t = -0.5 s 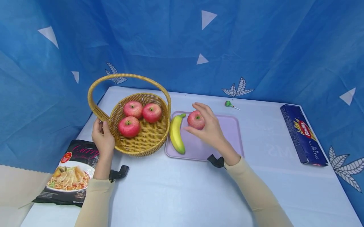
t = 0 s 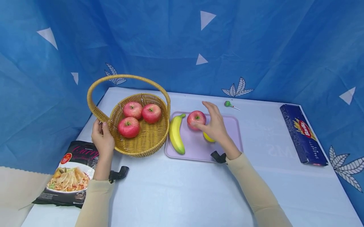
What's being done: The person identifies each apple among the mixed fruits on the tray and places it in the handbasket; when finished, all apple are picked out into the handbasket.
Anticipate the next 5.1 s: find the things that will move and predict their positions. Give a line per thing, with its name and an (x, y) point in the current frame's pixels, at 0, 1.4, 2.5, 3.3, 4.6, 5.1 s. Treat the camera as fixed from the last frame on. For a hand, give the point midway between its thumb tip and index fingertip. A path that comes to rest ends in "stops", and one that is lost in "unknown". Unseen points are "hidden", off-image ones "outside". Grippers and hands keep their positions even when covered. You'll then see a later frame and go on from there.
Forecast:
red apple: (197, 120) (197, 120) (197, 119) (200, 114) (149, 127) (146, 128)
right hand: (198, 113) (197, 119) (197, 119) (200, 113) (147, 126) (145, 127)

